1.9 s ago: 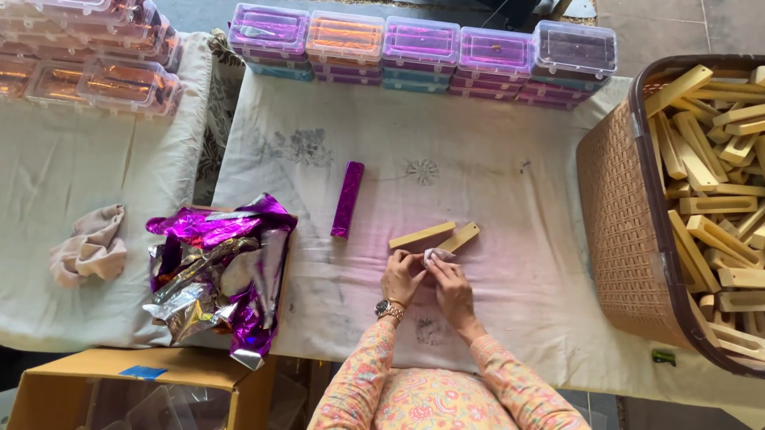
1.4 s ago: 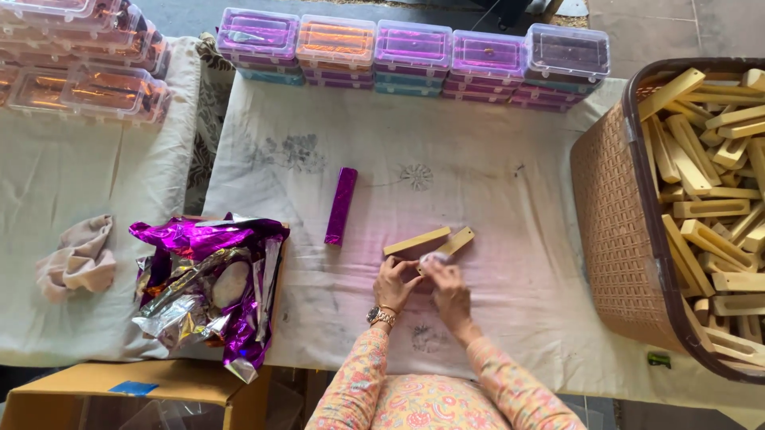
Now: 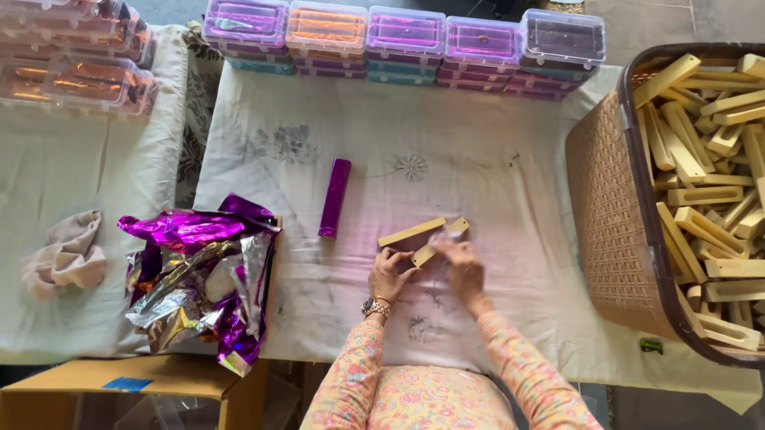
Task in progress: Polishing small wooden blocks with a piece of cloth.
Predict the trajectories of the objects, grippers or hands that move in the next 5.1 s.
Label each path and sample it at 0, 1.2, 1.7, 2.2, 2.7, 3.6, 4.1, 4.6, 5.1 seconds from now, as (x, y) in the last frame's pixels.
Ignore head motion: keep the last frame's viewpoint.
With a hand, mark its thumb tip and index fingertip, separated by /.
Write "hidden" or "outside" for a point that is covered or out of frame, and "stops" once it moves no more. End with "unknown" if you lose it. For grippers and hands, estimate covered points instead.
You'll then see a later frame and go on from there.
slotted wooden block: (440, 242) (438, 244) (445, 244) (448, 242) (444, 246) (447, 245) (440, 249) (455, 246) (510, 210)
small white polishing cloth: (443, 240) (451, 235) (429, 255) (431, 257) (471, 234) (439, 250) (464, 224) (433, 263) (487, 222)
left hand: (418, 270)/(411, 254) (419, 271)/(410, 255) (418, 273)/(411, 257) (419, 270)/(414, 256) (424, 266)/(426, 251) (416, 253)/(422, 263) (416, 254)/(423, 262) (418, 255)/(424, 264) (386, 242)/(398, 244)
right hand: (445, 261)/(434, 241) (455, 255)/(440, 239) (441, 278)/(422, 259) (438, 282)/(421, 260) (475, 236)/(470, 220) (444, 270)/(434, 248) (471, 245)/(456, 224) (432, 283)/(433, 260) (491, 226)/(493, 213)

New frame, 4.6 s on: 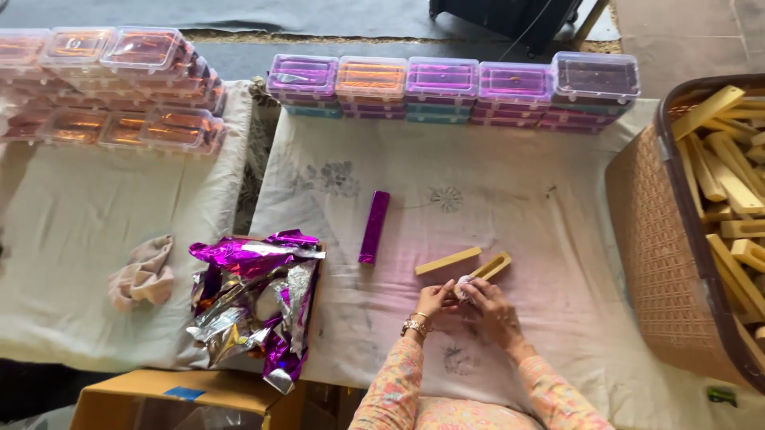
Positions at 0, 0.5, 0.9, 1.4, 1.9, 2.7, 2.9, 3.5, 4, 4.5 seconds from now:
slotted wooden block: (488, 271) (538, 234) (539, 244) (531, 240) stops
slotted wooden block: (448, 260) (448, 260) (453, 256) (470, 270) (464, 276) (467, 270) stops
small white polishing cloth: (464, 287) (518, 247) (522, 258) (505, 261) (484, 246) (472, 260) (455, 278) (451, 279) (444, 280) (445, 285)
left hand: (451, 280)/(458, 290) (418, 265)/(431, 268) (430, 270)/(427, 257) (447, 281)/(449, 278) (439, 281)/(446, 279) stops
right hand: (463, 307)/(464, 284) (522, 251)/(524, 238) (531, 265)/(529, 246) (511, 265)/(510, 242) (485, 264)/(476, 247) (470, 281)/(467, 266) (455, 296)/(448, 280) (457, 294)/(451, 278) (458, 295)/(446, 279) (460, 297)/(445, 280)

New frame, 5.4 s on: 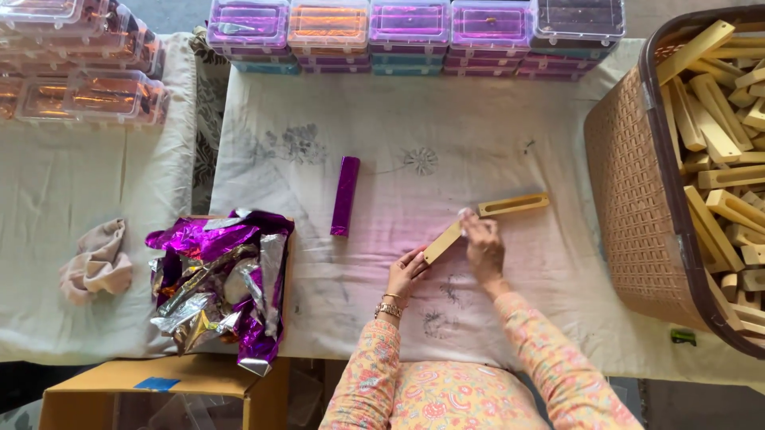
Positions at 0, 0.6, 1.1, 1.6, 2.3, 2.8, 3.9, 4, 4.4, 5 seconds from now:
slotted wooden block: (446, 240) (444, 240) (446, 240) (451, 236) (449, 234) (448, 237) (456, 233) (453, 236) (461, 232) (460, 238)
small white polishing cloth: (466, 216) (466, 217) (468, 216) (467, 218) (464, 219) (475, 211) (450, 237) (467, 221) (442, 243) (431, 248)
right hand: (469, 231)/(461, 215) (470, 231)/(460, 214) (474, 231)/(465, 212) (472, 235)/(459, 215) (469, 237)/(457, 218) (476, 224)/(468, 210) (467, 255)/(446, 239) (478, 236)/(461, 220) (457, 255)/(451, 235) (448, 270)/(433, 250)

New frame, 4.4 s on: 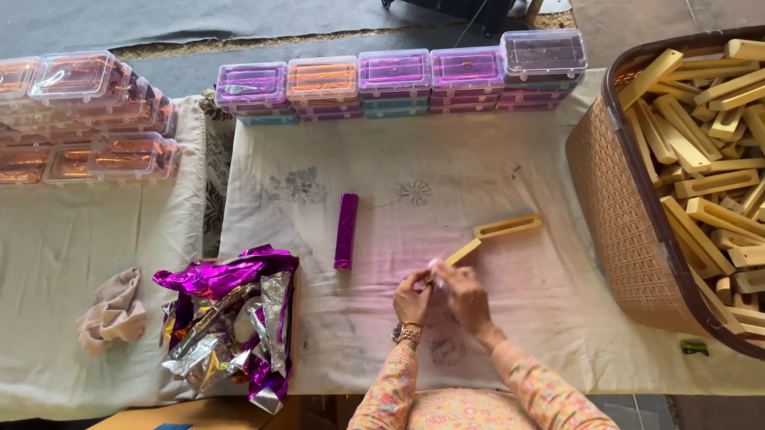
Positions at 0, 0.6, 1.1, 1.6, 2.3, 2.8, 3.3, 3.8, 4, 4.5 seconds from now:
small white polishing cloth: (436, 269) (427, 275) (446, 262) (471, 246) (452, 263) (457, 257) (469, 246) (468, 247) (435, 274) (479, 249)
right hand: (452, 280)/(443, 260) (445, 296)/(429, 276) (462, 282)/(445, 259) (478, 260)/(465, 242) (468, 280)/(450, 263) (473, 273)/(457, 256) (476, 259)/(466, 245) (474, 262)/(461, 248) (450, 289)/(430, 272) (491, 256)/(477, 236)

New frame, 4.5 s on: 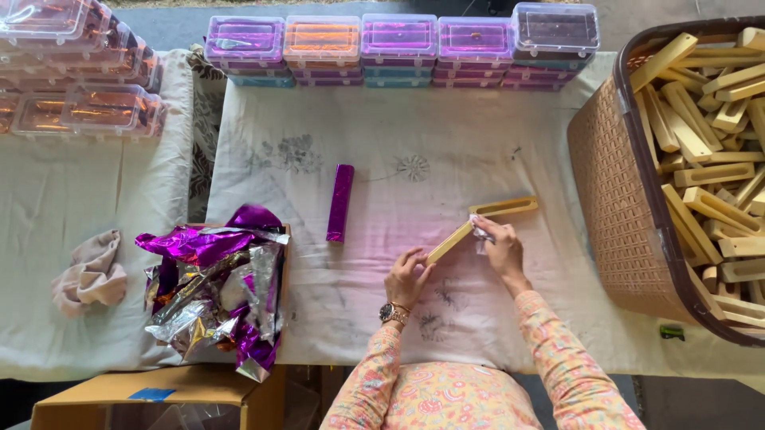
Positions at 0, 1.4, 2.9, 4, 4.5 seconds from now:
small white polishing cloth: (479, 227) (464, 233) (457, 250) (455, 245) (463, 242)
right hand: (491, 235)/(478, 214) (466, 247)/(457, 237) (448, 260)/(444, 248) (462, 257)/(453, 246) (463, 240)/(464, 237)

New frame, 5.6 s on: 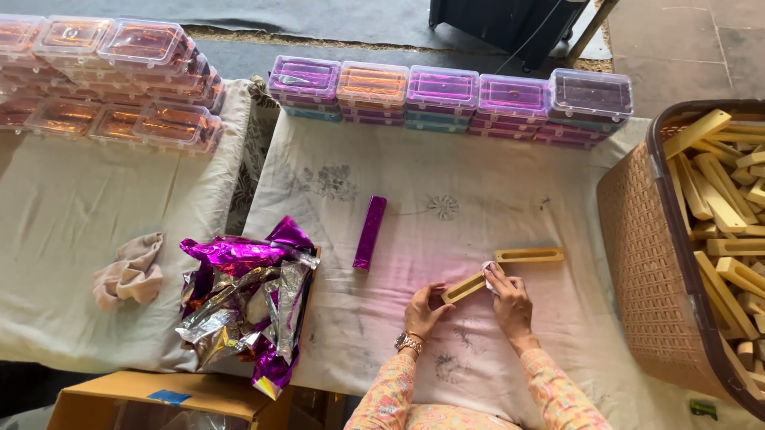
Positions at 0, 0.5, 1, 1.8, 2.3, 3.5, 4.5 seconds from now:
small white polishing cloth: (491, 272) (491, 273) (457, 288) (463, 281) (450, 286) (491, 269) (478, 279)
left hand: (453, 306)/(442, 282) (452, 307)/(445, 285) (439, 299)/(436, 276) stops
right hand: (495, 291)/(483, 271) (499, 290)/(486, 273) (469, 305)/(466, 280) (475, 302)/(463, 278) (469, 304)/(446, 287) (495, 286)/(485, 262) (484, 295)/(473, 280)

